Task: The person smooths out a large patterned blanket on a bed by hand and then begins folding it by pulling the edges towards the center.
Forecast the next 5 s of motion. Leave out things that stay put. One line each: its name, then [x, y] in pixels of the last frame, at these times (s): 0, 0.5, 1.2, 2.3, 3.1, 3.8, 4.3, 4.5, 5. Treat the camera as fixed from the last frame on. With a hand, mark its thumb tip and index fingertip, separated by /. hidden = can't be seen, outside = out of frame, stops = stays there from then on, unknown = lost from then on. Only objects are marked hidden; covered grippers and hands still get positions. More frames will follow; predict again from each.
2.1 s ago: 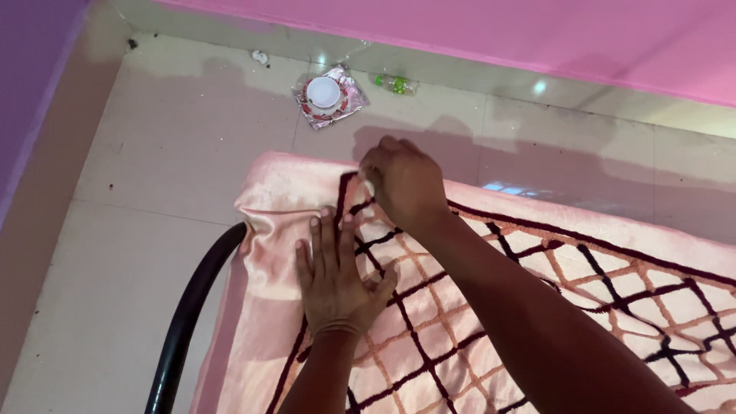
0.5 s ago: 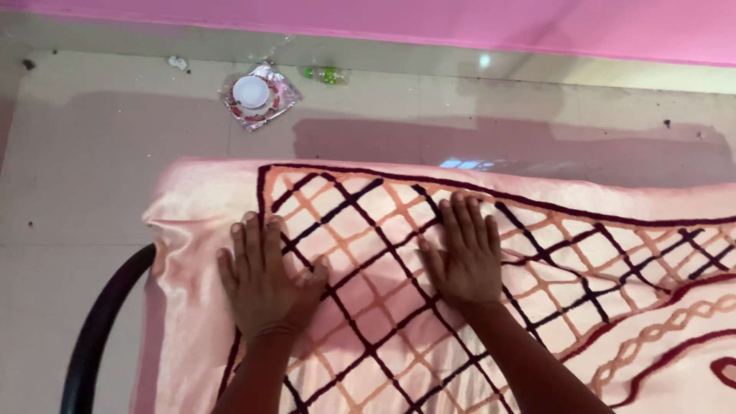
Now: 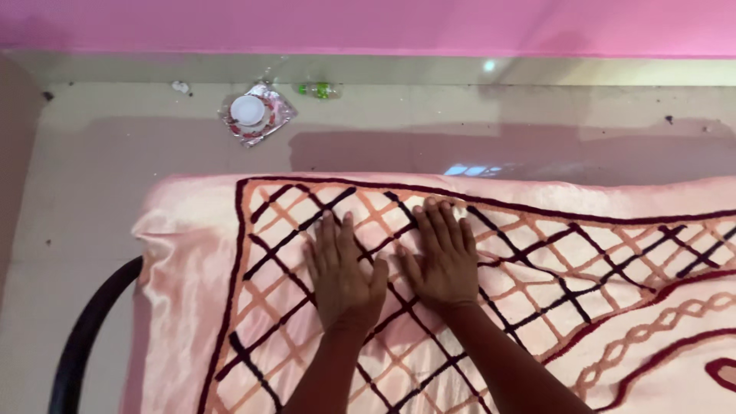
pink patterned blanket: [449, 310] [448, 298] [450, 292] [472, 294] [503, 294] [505, 291] [502, 293] stops
left hand: [377, 256]/[343, 212] [391, 257]/[346, 213] [390, 257]/[343, 212] [386, 255]/[344, 210] [497, 173]/[488, 177] [510, 225]/[472, 185] [498, 231]/[464, 195] [504, 225]/[468, 193] [468, 214]/[422, 176]
right hand: [400, 246]/[421, 204] [436, 224]/[438, 207] [461, 165]/[463, 167] [509, 240]/[561, 219] stops

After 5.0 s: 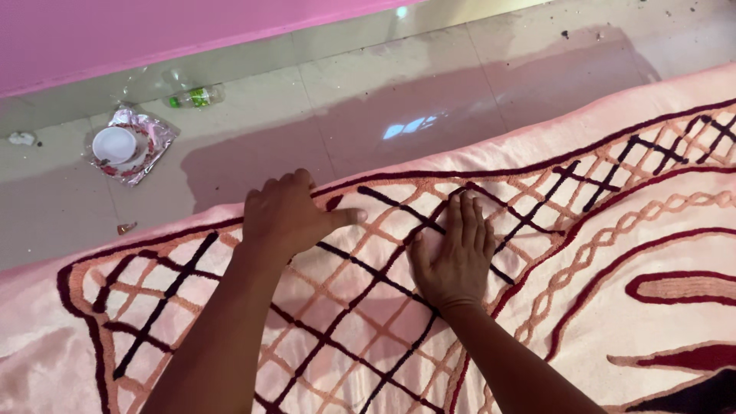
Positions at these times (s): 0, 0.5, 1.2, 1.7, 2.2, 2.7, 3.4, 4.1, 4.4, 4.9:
pink patterned blanket: [414, 293] [406, 293] [389, 300] [397, 301] [392, 302] [392, 297] [488, 278] [517, 269] stops
left hand: [364, 222]/[310, 188] [338, 231]/[288, 198] [304, 243]/[251, 217] [255, 259]/[204, 217] [243, 248]/[189, 237] [245, 231]/[212, 202] [415, 256]/[402, 218] [430, 261]/[398, 214] stops
right hand: [420, 234]/[460, 195] [421, 234]/[459, 195] [420, 235]/[458, 197] [418, 236]/[455, 197] [418, 235]/[455, 197] [420, 238]/[457, 199] [434, 237]/[461, 201] [515, 225]/[520, 211] [516, 216]/[522, 211] [495, 214]/[497, 196]

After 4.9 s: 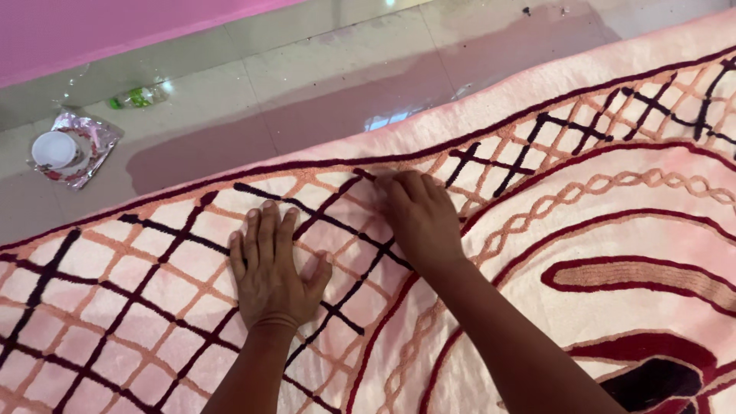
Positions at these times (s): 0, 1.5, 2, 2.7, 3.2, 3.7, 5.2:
pink patterned blanket: [408, 265] [420, 253] [441, 245] [467, 229] [468, 233] [473, 226] [512, 242]
left hand: [324, 256]/[288, 210] [319, 252]/[287, 210] [404, 175]/[388, 141] [436, 121]/[424, 100] [448, 122]/[410, 106] [461, 147]/[417, 124] [453, 214]/[438, 173]
right hand: [385, 206]/[384, 186] [435, 210]/[459, 167] [437, 212]/[467, 166] [438, 210]/[466, 170] [437, 211]/[463, 172] [437, 210]/[463, 172] [480, 247]/[495, 200]

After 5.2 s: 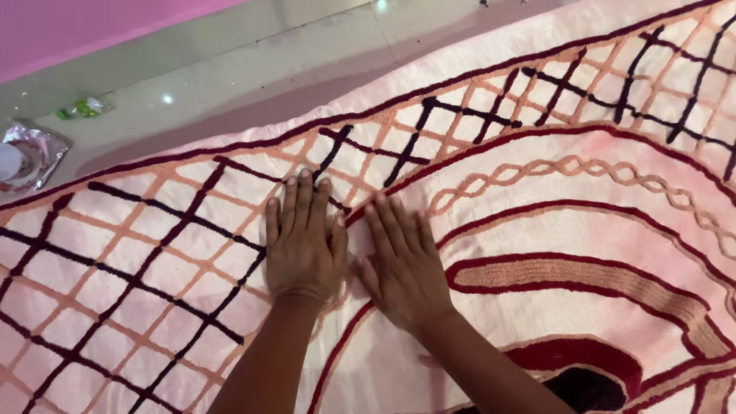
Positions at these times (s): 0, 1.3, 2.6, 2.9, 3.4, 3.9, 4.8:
pink patterned blanket: [397, 247] [326, 358] outside outside outside outside outside
left hand: [337, 219]/[321, 177] [332, 389]/[301, 343] [318, 411]/[276, 362] outside outside outside outside
right hand: [360, 254]/[375, 204] [363, 357]/[384, 301] [374, 353]/[396, 300] outside outside outside outside

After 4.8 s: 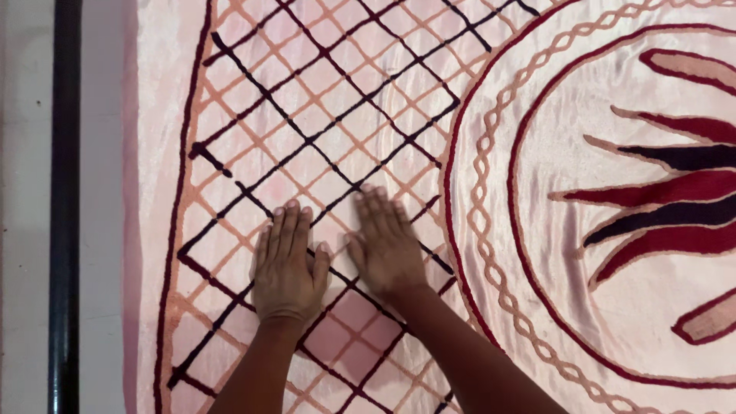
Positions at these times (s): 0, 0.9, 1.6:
pink patterned blanket: [437, 207] [421, 223] [411, 190]
left hand: [321, 246]/[304, 207] [329, 255]/[309, 220] [299, 227]/[299, 212]
right hand: [348, 232]/[362, 190] [344, 256]/[352, 215] [348, 218]/[366, 179]

